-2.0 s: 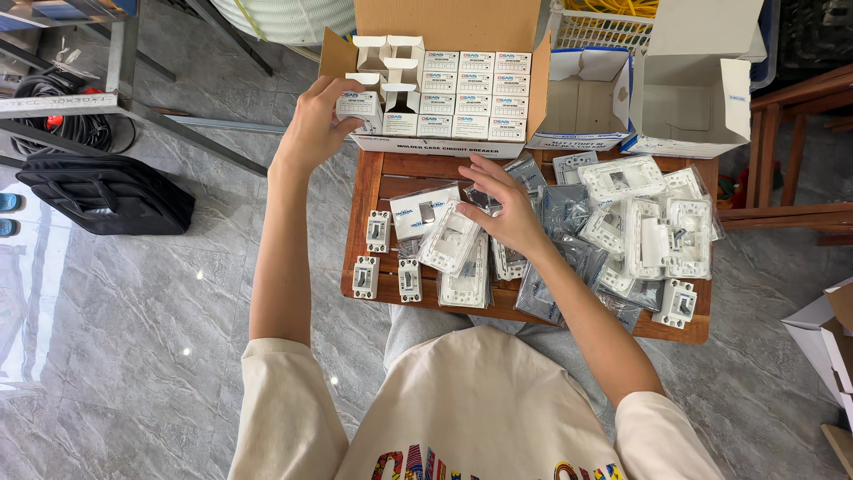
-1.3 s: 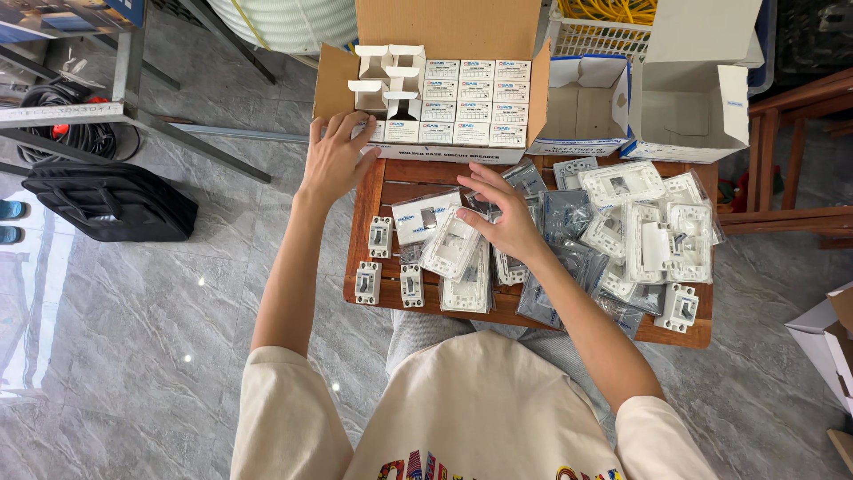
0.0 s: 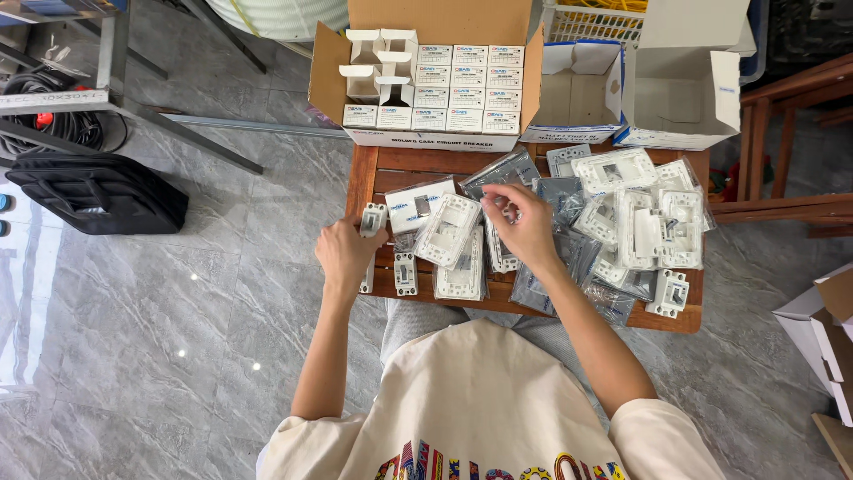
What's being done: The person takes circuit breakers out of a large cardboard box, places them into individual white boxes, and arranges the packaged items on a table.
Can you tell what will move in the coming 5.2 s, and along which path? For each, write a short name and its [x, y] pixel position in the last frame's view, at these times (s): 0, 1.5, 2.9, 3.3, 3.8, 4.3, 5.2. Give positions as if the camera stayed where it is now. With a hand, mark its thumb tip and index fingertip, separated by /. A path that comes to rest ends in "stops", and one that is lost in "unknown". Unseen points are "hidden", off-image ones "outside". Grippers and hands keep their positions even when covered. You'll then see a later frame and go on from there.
white circuit breaker: [372, 221] [449, 199] [475, 196] [467, 189] [459, 194] [459, 197] [473, 208]
left hand: [385, 234]/[364, 230] [464, 210]/[448, 187] [468, 219]/[447, 191] [459, 212]/[457, 190] [441, 208]/[439, 189] [456, 217]/[428, 181] [354, 100]/[352, 89]
right hand: [486, 203]/[482, 191] [464, 194]/[465, 173] [490, 167]/[480, 158] [482, 172]/[476, 157] [482, 178]/[472, 163] [481, 210]/[471, 164] [470, 233]/[475, 191]

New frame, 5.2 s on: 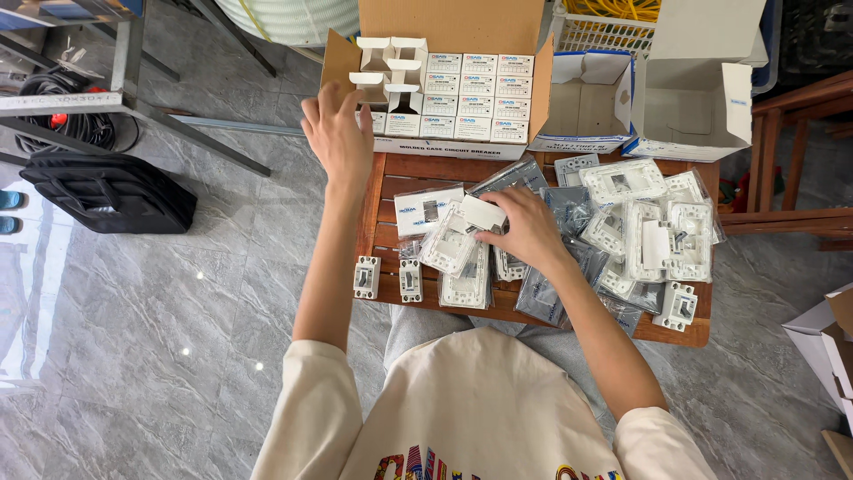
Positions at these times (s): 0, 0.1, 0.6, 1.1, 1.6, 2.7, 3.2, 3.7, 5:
white circuit breaker: [480, 216] [479, 215] [481, 216] [479, 211] hidden hidden hidden [477, 214] [482, 186]
small white breaker box: [371, 89] [371, 89] [370, 84] [368, 96] [456, 191] [465, 214] [457, 212] [427, 192] [442, 189]
left hand: [363, 107]/[362, 95] [366, 101]/[368, 97] [355, 88]/[356, 88] [332, 105]/[335, 91] [433, 207]/[441, 189] [446, 239]/[446, 202] [437, 230]/[439, 192] [411, 213]/[408, 176] [442, 210]/[437, 177]
right hand: [476, 240]/[482, 198] [472, 244]/[480, 194] [472, 250]/[488, 178] [482, 194]/[499, 159] [462, 201]/[478, 161] [500, 208]/[469, 175] [486, 211]/[467, 181] [465, 231]/[472, 183] [480, 196]/[505, 166]

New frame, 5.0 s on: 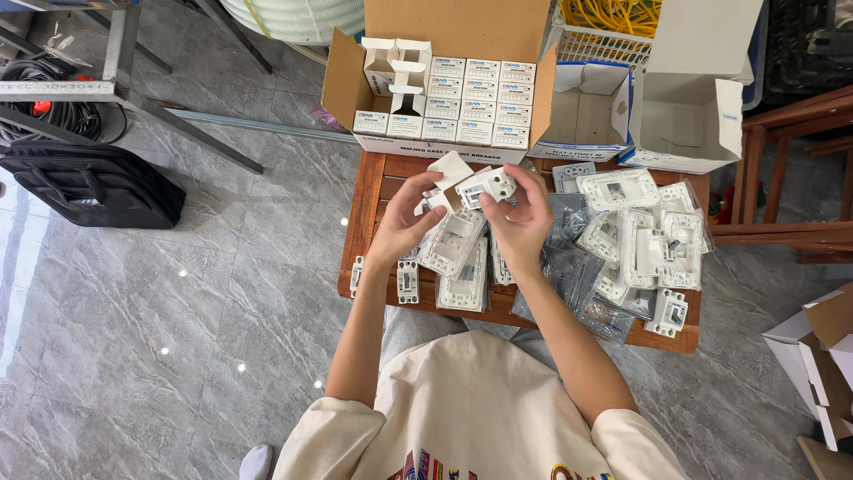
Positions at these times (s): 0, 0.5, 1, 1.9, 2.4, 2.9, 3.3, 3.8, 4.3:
white circuit breaker: [485, 187] [475, 188] [401, 155] [389, 162] [414, 169] [422, 173] [425, 173] [435, 182] [454, 195]
small white breaker box: [448, 187] [458, 184] [396, 153] [385, 159] [410, 167] [418, 170] [421, 171] [431, 180] [450, 187]
small clear bag of screws: [407, 249] [407, 249] [407, 249] [401, 248] [446, 198] [455, 209] [456, 213] [455, 207] [457, 198]
left hand: [444, 209]/[440, 177] [452, 207]/[448, 175] [388, 180]/[374, 150] [376, 184]/[362, 155] [396, 191]/[385, 161] [405, 195]/[394, 163] [408, 195]/[396, 165] [417, 204]/[406, 171] [443, 212]/[432, 178]
right hand: [483, 196]/[509, 168] [467, 192]/[482, 172] [441, 211]/[437, 205] [400, 247]/[402, 243] [450, 214]/[449, 182] [466, 212]/[470, 207] [464, 216]/[465, 197] [468, 211]/[470, 198] [458, 194]/[459, 185]

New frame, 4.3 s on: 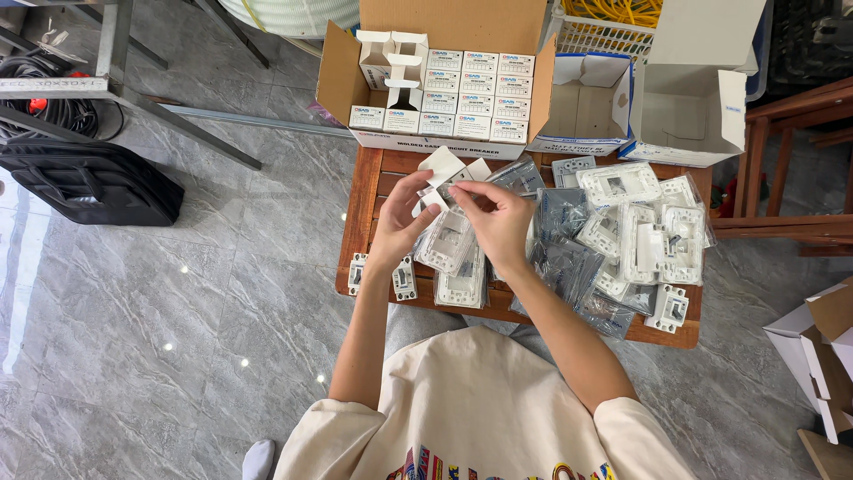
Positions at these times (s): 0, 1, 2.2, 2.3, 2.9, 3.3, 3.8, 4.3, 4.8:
small white breaker box: [448, 183] [449, 189] [453, 208] [452, 208] [449, 209] [449, 207] [443, 204] [443, 202] [363, 104]
left hand: [440, 208]/[429, 174] [426, 197]/[420, 159] [446, 209]/[444, 187] [445, 208]/[443, 186] [438, 204]/[438, 186] [434, 199]/[437, 187] [432, 199]/[436, 185] [440, 220]/[429, 167] [343, 116]/[357, 84]
right hand: [456, 190]/[456, 181] [477, 172]/[464, 164] [460, 195]/[455, 173] [458, 197]/[454, 173] [459, 204]/[451, 185] [452, 205]/[444, 191] [446, 209]/[437, 200] [446, 219]/[449, 178] [452, 214]/[465, 166]

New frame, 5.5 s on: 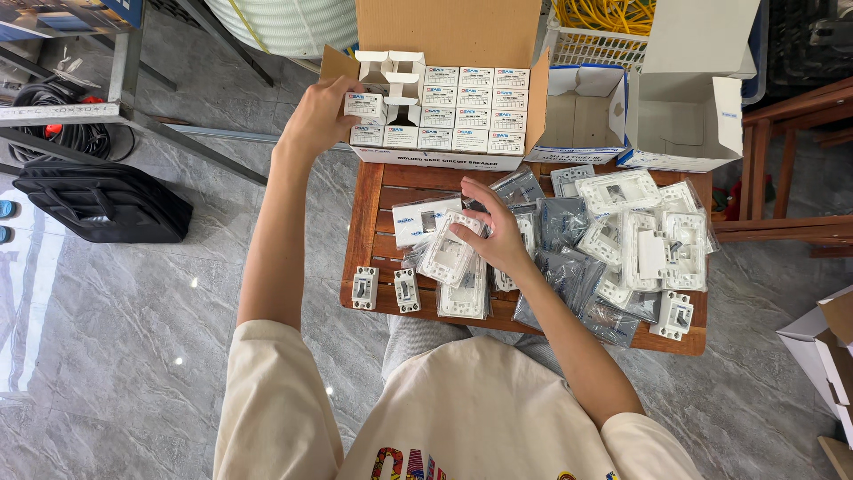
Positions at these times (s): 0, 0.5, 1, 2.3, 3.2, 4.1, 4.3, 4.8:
white circuit breaker: [407, 291] [407, 291] [405, 284] [380, 253] [448, 219] [453, 226] [446, 226] [456, 217]
left hand: [354, 124]/[358, 93] [355, 121]/[365, 105] [422, 312]/[409, 255] [395, 272]/[368, 235] [452, 234]/[431, 212] [454, 240]/[429, 205] [446, 235]/[436, 235] [466, 239]/[445, 243]
right hand: [453, 227]/[461, 186] [458, 220]/[466, 184] [470, 217]/[471, 201] [493, 200]/[488, 187] [451, 236]/[456, 198] [474, 222]/[461, 207] [470, 226]/[455, 209] [478, 223]/[467, 200]

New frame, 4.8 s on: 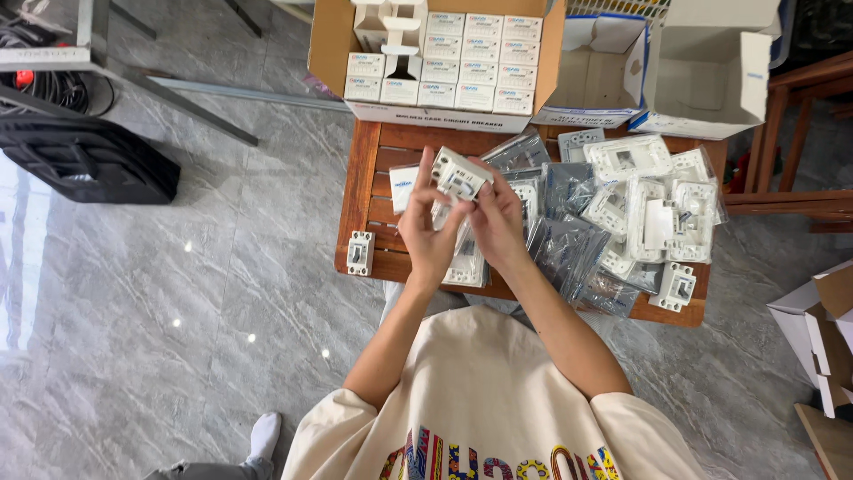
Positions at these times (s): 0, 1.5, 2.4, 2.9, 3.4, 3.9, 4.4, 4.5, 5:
white circuit breaker: [461, 176] [486, 172] [478, 175] [468, 185] [462, 203] stops
small white breaker box: [401, 63] [401, 63] [403, 52] [405, 44] [437, 154] [454, 150] [469, 152] [468, 154] [456, 170]
left hand: [471, 200]/[448, 204] [392, 65]/[384, 42] [395, 39]/[382, 37] [353, 35]/[358, 54] [405, 135]/[431, 136] [461, 155]/[442, 128] [437, 169]/[456, 131] [437, 172]/[451, 133] [445, 196]/[438, 150]
right hand: [483, 184]/[472, 159] [493, 185]/[487, 160] [467, 202]/[485, 165] [458, 215]/[470, 172] [464, 198]/[486, 146] [459, 162]/[472, 133] [504, 138]/[490, 129] [503, 142]/[483, 123] [485, 154]/[471, 132]

